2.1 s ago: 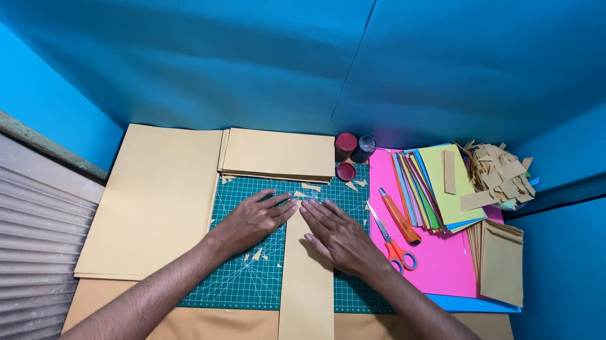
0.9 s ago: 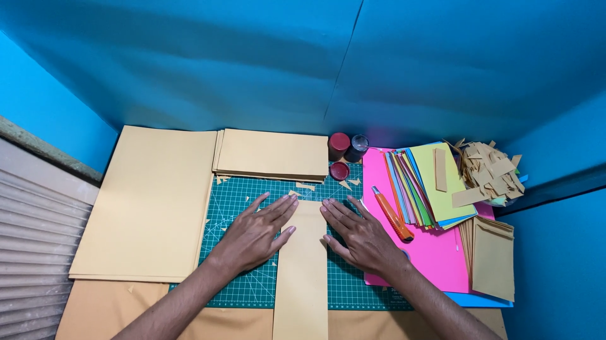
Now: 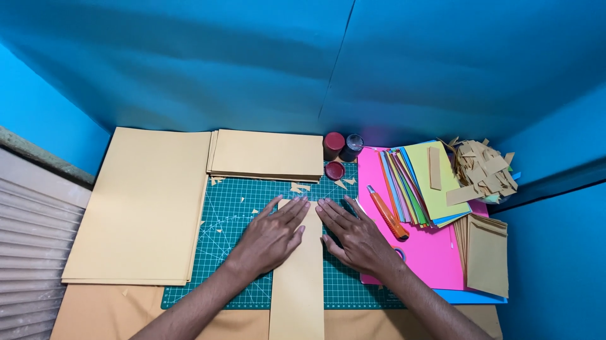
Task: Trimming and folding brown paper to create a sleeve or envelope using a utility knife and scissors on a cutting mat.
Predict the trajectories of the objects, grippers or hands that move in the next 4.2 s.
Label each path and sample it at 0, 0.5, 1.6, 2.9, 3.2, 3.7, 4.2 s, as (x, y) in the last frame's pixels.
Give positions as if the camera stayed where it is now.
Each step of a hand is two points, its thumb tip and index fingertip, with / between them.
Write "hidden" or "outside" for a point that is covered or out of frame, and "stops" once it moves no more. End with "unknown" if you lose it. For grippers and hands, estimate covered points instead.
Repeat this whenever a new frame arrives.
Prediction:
long brown paper sleeve: (297, 272) (297, 273) (298, 271) (279, 258) (280, 237) (265, 216) (262, 223)
left hand: (306, 228)/(311, 207) (295, 225)/(293, 204) (281, 215)/(286, 206) (295, 208)/(293, 196) (283, 214)/(282, 203) (278, 199)/(285, 191) (271, 212)/(275, 194)
right hand: (320, 238)/(313, 212) (320, 238)/(313, 212) (317, 227)/(313, 211) (325, 208)/(321, 202) (343, 209)/(337, 203) (329, 225)/(331, 203) (380, 215)/(386, 200)

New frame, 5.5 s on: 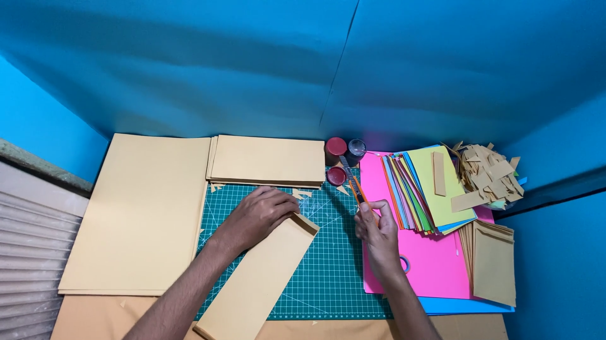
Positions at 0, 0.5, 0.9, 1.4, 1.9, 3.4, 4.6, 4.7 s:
orange utility knife: (359, 194) (360, 210) (347, 247) (345, 238) (344, 237) (344, 235) (342, 227) (342, 227)
left hand: (292, 216)/(296, 213) (294, 217)/(300, 211) (291, 216)/(303, 209) (317, 253)/(325, 218) (311, 260)/(317, 223) stops
right hand: (365, 207)/(359, 205) (370, 223)/(361, 206) (362, 258)/(351, 239) (355, 254)/(351, 229) (360, 256)/(350, 229) (366, 251)/(348, 227) (360, 241)/(345, 219) (363, 240)/(347, 220)

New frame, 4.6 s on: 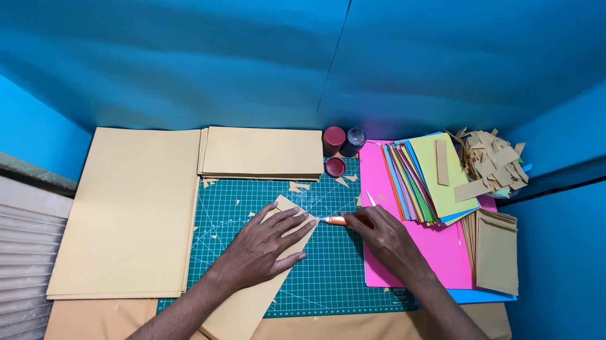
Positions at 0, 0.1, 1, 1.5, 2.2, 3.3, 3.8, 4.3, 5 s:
orange utility knife: (341, 221) (341, 220) (339, 217) (338, 215) (335, 210) (326, 207) (321, 206) (317, 202) (310, 199)
right hand: (359, 234)/(344, 212) (363, 233)/(346, 213) (357, 228)/(341, 210) (358, 224)/(340, 207) (354, 221)/(339, 203) (343, 219)/(329, 200) (337, 218)/(324, 198) (335, 212)/(323, 196) (327, 209)/(316, 192)

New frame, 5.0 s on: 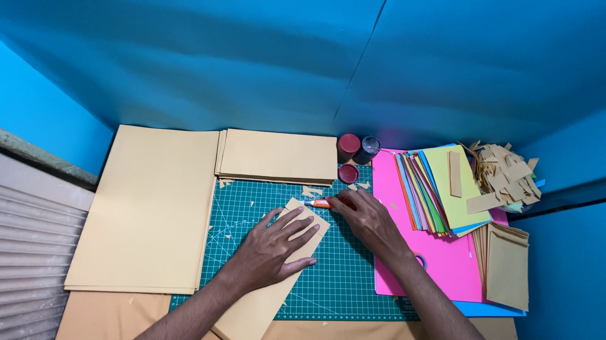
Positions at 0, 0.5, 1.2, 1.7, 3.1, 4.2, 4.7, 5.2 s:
long brown paper sleeve: (272, 270) (270, 270) (269, 272) (264, 272) (289, 258) (290, 158) (284, 160) (260, 149)
orange utility knife: (325, 204) (312, 199) (386, 213) (408, 205) (401, 211) stops
orange-handled scissors: (419, 261) (419, 261) (419, 261) (419, 261) (419, 261) (419, 261) (419, 261) (401, 251)
left hand: (315, 264)/(319, 228) (315, 263)/(320, 226) (316, 267)/(327, 230) (301, 242)/(288, 192) (273, 198)/(270, 195) (296, 223)/(290, 213) (300, 232)/(288, 215) (294, 223)/(278, 203)
right hand: (340, 215)/(330, 197) (327, 209)/(318, 191) (388, 222)/(381, 214) (405, 221)/(416, 188) (310, 201)/(308, 199) (317, 224)/(314, 211) (317, 229)/(319, 208) (405, 265)/(412, 241)

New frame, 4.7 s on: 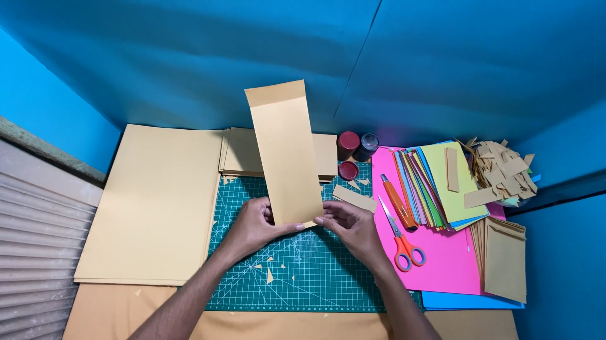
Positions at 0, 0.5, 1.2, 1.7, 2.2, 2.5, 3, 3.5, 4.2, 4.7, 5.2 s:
long brown paper sleeve: (286, 156) (263, 146) (257, 145) (247, 137) (248, 138) (238, 136) (233, 138) (233, 138) (237, 137) (238, 136) (272, 144)
orange-handled scissors: (401, 242) (400, 241) (403, 230) (347, 183) (341, 193) (338, 196) (324, 206) (321, 206) (321, 205) (322, 205) (343, 188)
left hand: (302, 224)/(290, 209) (296, 217)/(280, 198) (296, 213)/(281, 197) (298, 192)/(278, 203) (303, 190)/(286, 200) (298, 188)/(284, 196) (295, 188)/(282, 192) (300, 189)/(285, 194) (301, 192)/(287, 196) (301, 193)/(286, 195) (313, 211)/(289, 187)
right hand: (318, 222)/(320, 203) (404, 258)/(411, 235) (411, 253)/(402, 225) (347, 205)/(339, 173) (340, 205)/(332, 185) (334, 208)/(325, 191) (319, 228)/(312, 209) (316, 227)/(310, 207) (315, 227)/(311, 207) (313, 230)/(312, 209) (325, 205)/(332, 186)

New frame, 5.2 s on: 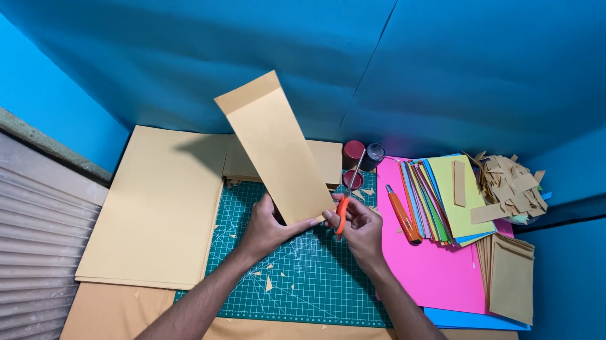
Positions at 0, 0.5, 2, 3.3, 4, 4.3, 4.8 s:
long brown paper sleeve: (276, 151) (292, 147) (299, 152) (308, 159) (308, 158) (300, 153) (301, 156)
orange-handled scissors: (346, 198) (357, 193) (347, 259) (349, 260) (348, 259) (370, 254) (409, 233)
left hand: (315, 221)/(291, 195) (310, 225)/(314, 210) (308, 247)/(312, 212) (309, 249)/(315, 217) (309, 250)/(316, 218) (308, 255)/(313, 215) (311, 246)/(312, 221)
right hand: (327, 214)/(335, 196) (337, 206)/(345, 190) (354, 287)/(333, 268) (355, 287)/(334, 264) (354, 286)/(335, 266) (375, 287)/(356, 262) (413, 254)/(419, 238)

